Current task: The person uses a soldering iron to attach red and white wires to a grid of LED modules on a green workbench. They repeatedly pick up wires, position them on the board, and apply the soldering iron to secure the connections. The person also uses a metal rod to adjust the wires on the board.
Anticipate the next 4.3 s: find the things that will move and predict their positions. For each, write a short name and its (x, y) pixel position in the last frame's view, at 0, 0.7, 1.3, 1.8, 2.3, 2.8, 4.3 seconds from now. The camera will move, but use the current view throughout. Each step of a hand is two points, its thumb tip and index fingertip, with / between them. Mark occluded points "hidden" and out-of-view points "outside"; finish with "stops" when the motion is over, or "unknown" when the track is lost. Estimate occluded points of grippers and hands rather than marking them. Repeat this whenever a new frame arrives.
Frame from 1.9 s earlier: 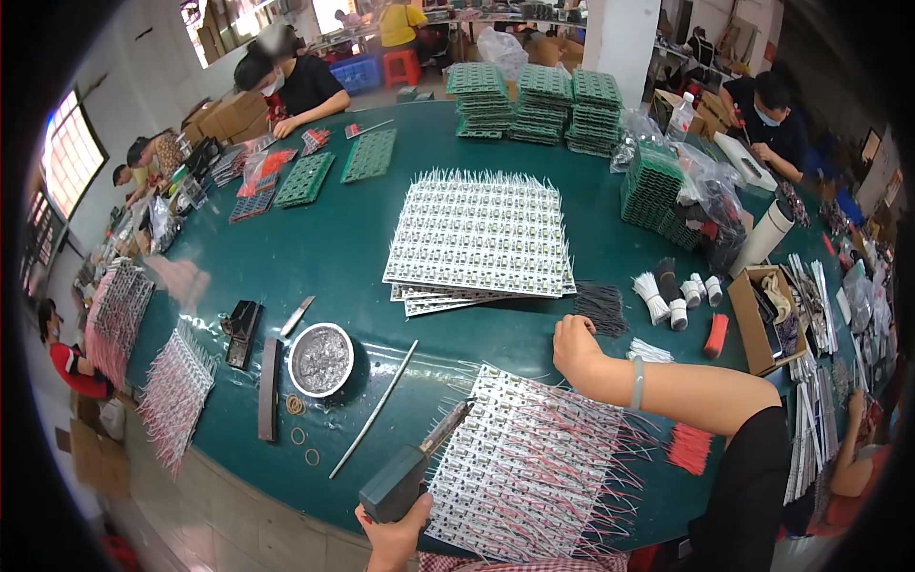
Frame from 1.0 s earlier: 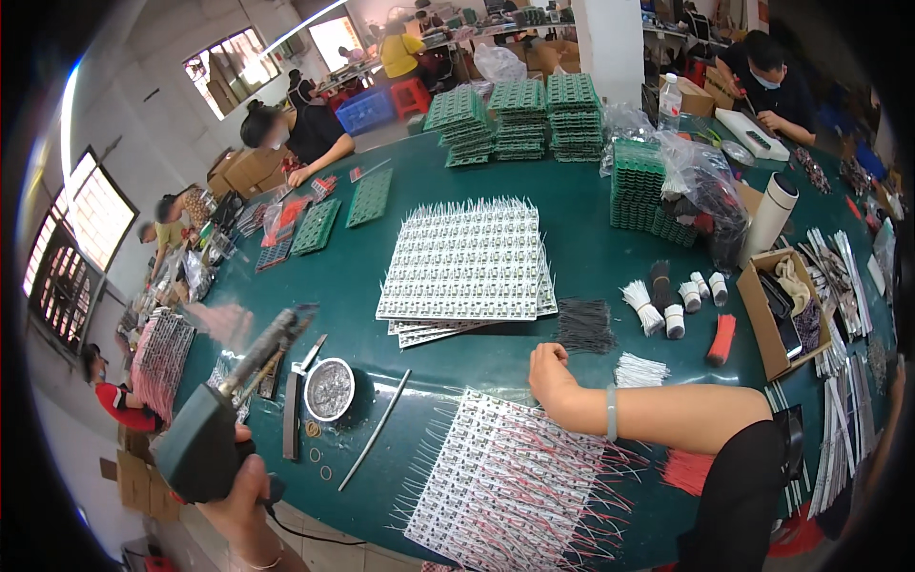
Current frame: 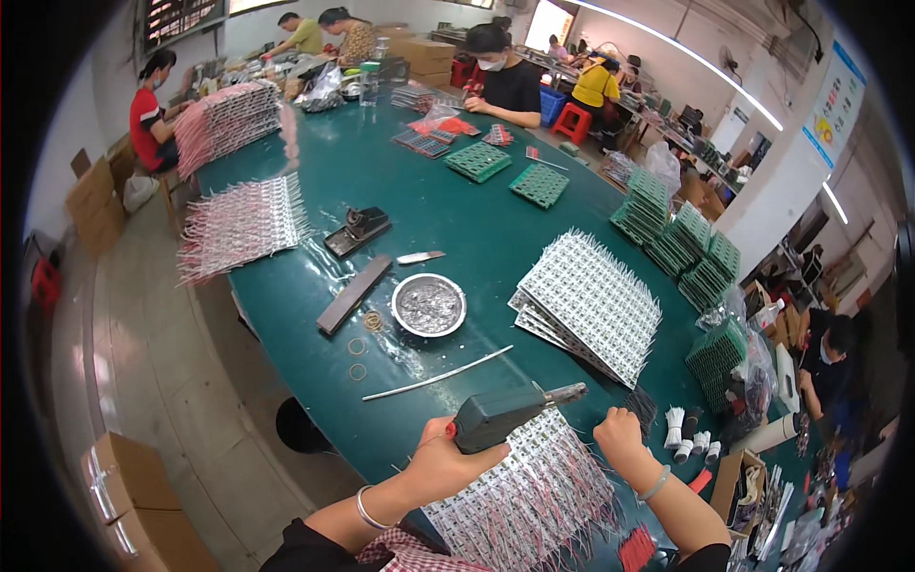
dark green soldering gun: (512, 409) (501, 411) (490, 405) (494, 403) (496, 404) (484, 423) (511, 448)
left hand: (508, 451)/(501, 430) (498, 448)/(492, 435) (489, 445)/(487, 419) (494, 440)/(491, 408) (497, 442)/(493, 412) (487, 447)/(484, 421) (503, 467)/(496, 462)
right hand: (608, 436)/(611, 434) (608, 432)/(608, 429) (591, 442)/(594, 440) (626, 432)/(627, 419) (605, 430)/(609, 428) (583, 445)/(581, 429) (566, 452)/(568, 433)

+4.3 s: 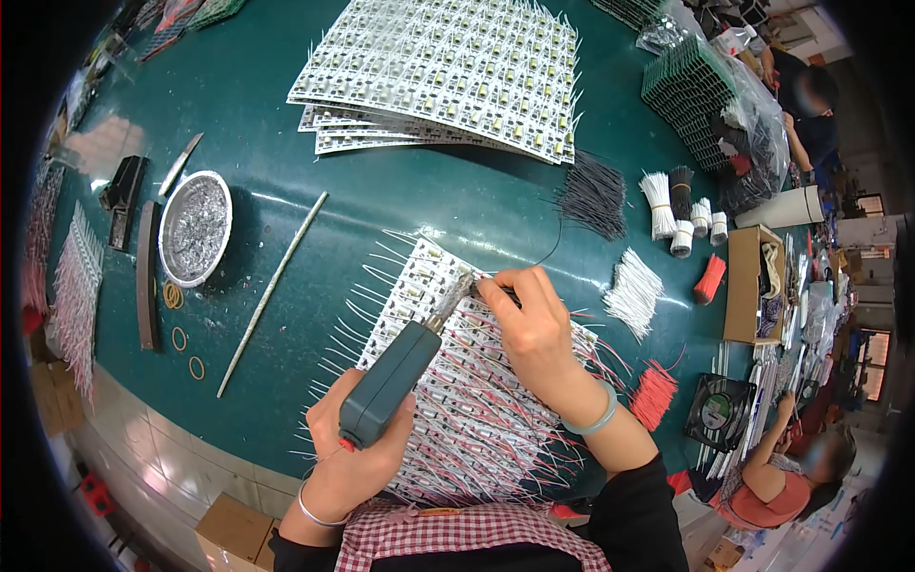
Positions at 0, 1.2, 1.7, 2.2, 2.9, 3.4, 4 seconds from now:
dark green soldering gun: (403, 362) (385, 380) (395, 382) (381, 389) (373, 404) (383, 402) (376, 405)
small bunch of black wires: (508, 295) (497, 316) (496, 316) (497, 317) (491, 334) stops
left hand: (405, 398)/(390, 398) (393, 417)/(381, 399) (396, 416)/(383, 411) (384, 423)/(377, 409) (383, 437)/(370, 414) (385, 438)/(373, 424) (382, 439)/(373, 425)
right hand: (501, 308)/(489, 282) (490, 334)/(477, 303) (489, 334)/(480, 305) (488, 333)/(481, 304) (481, 356)/(471, 322) stops

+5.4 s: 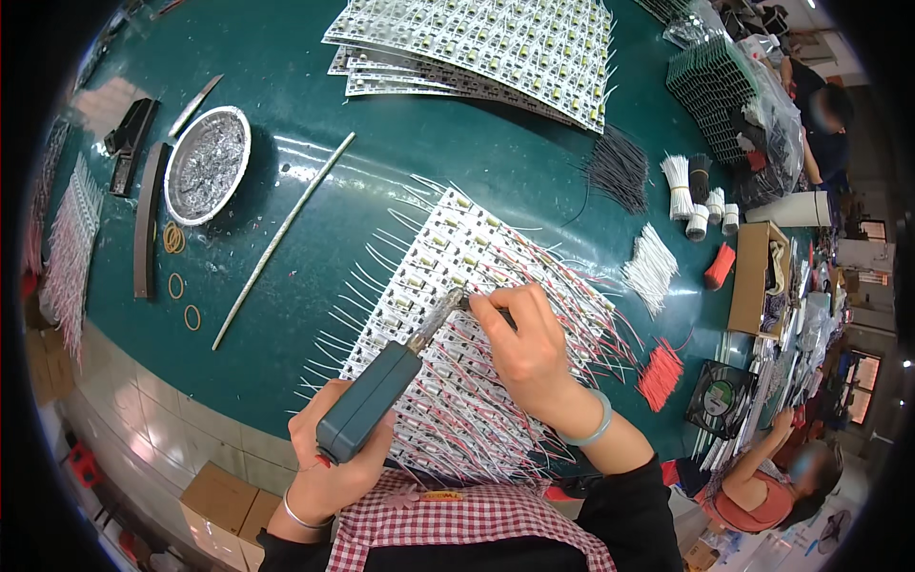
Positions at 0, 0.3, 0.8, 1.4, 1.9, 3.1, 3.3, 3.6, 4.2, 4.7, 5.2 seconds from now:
dark green soldering gun: (383, 380) (374, 386) (368, 389) (373, 398) (375, 402) (115, 401) (160, 356) (276, 410) (368, 418) (377, 418) (360, 424)
small bunch of black wires: (500, 312) (501, 315) (502, 319) (492, 331) (489, 331) (487, 327) (488, 326) (458, 336) (481, 350) stops
left hand: (386, 414)/(374, 402) (381, 418)/(371, 406) (377, 424)/(366, 399) (376, 430)/(365, 417) (376, 435)/(364, 422) (165, 389)/(136, 365) (198, 371)/(175, 351) (305, 436)/(280, 405) (374, 448)/(362, 433) (378, 450)/(366, 441) (369, 456)/(358, 437)

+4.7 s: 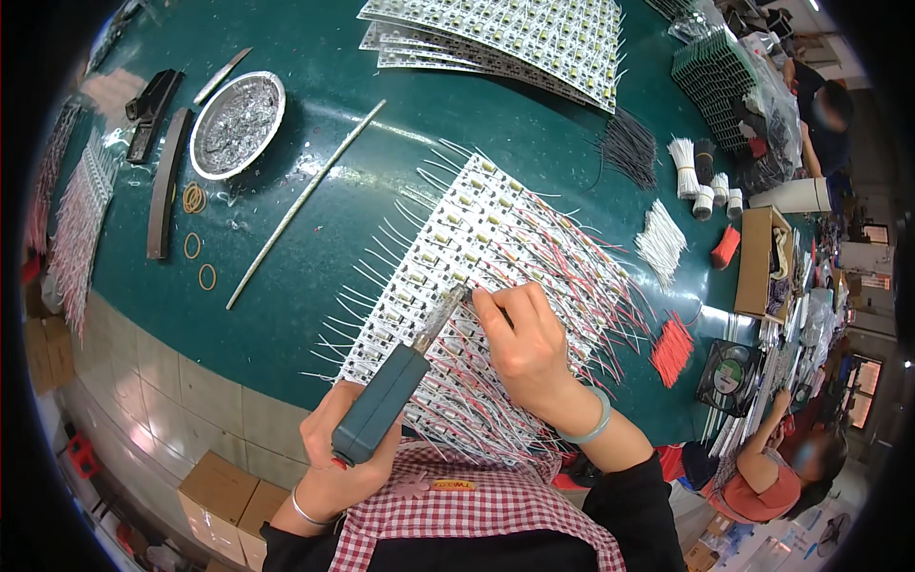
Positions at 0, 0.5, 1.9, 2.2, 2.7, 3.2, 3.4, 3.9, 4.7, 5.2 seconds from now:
dark green soldering gun: (395, 382) (376, 389) (371, 397) (378, 394) (366, 402) (356, 408) (359, 411) (369, 410) (362, 416) (355, 425)
small bunch of black wires: (502, 312) (501, 311) (489, 328) (489, 328) (489, 327) (466, 328) (477, 343) (482, 346) (482, 342) (455, 344)
left hand: (394, 416)/(383, 405) (384, 424)/(374, 402) (376, 429)/(363, 415) (379, 426)/(368, 416) (373, 434)/(363, 418) (365, 438)/(355, 417) (365, 441)/(354, 422) (373, 441)/(360, 427) (369, 448)/(355, 429) (362, 454)/(349, 435)
right hand: (488, 326)/(482, 293) (488, 324)/(482, 292) (478, 340)/(468, 311) (478, 339)/(468, 310) (477, 338)/(469, 310) (471, 357)/(463, 332) (467, 357)/(456, 332) (466, 354)/(457, 330) (467, 351)/(457, 327) (462, 371)/(449, 349)

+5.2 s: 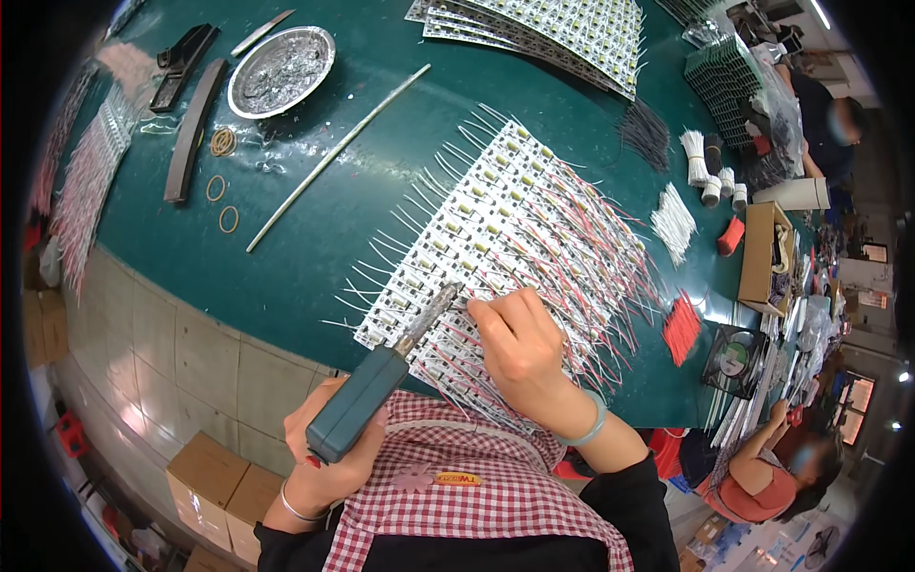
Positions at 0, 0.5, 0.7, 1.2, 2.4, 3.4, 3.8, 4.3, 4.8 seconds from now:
dark green soldering gun: (373, 382) (379, 382) (377, 381) (377, 381) (368, 388) (366, 394) (372, 396) (352, 391) (347, 373)
small bunch of black wires: (482, 300) (500, 320) (501, 318) (474, 300) (475, 300) (490, 335) (489, 333) (485, 328) (481, 322)
left hand: (378, 414)/(366, 392) (380, 417)/(371, 394) (377, 416)/(368, 393) (378, 416)/(370, 395) (372, 422)/(364, 400) (369, 425)/(360, 409) (373, 425)/(363, 414) (364, 426)/(354, 416) (363, 413)/(342, 397)
right hand: (486, 330)/(477, 304) (485, 329)/(476, 304) (485, 326)/(479, 302) (485, 324)/(480, 300) (482, 327)/(476, 303) (476, 342)/(465, 320) stops

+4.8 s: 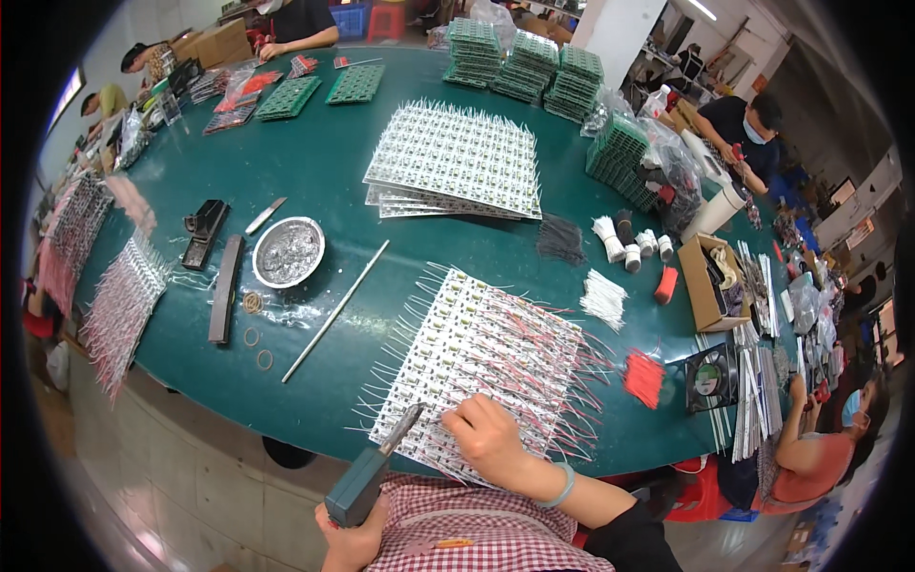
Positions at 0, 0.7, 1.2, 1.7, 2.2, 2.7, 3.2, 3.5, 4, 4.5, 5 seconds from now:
dark green soldering gun: (366, 470) (369, 490) (379, 492) (378, 493) (365, 481) (350, 483) (351, 504) (363, 505) (370, 504) (377, 505) (365, 508)
small bunch of black wires: (462, 418) (466, 433) (465, 434) (463, 437) (457, 432) (444, 439) (431, 445) stops
left hand: (382, 500)/(364, 490) (384, 517)/(373, 505) (385, 516)/(376, 506) (385, 518)/(375, 510) (385, 512)/(365, 497) (372, 513)/(354, 503) (371, 529)/(357, 519) (375, 530)/(364, 517) (378, 528)/(369, 516) (385, 533)/(373, 517) (374, 532)/(367, 520)
right hand: (457, 432)/(448, 419) (459, 440)/(445, 434) (456, 442)/(443, 433) (453, 445)/(441, 432) (450, 443)/(443, 434) (461, 463)/(452, 455) (440, 450)/(432, 444) stops

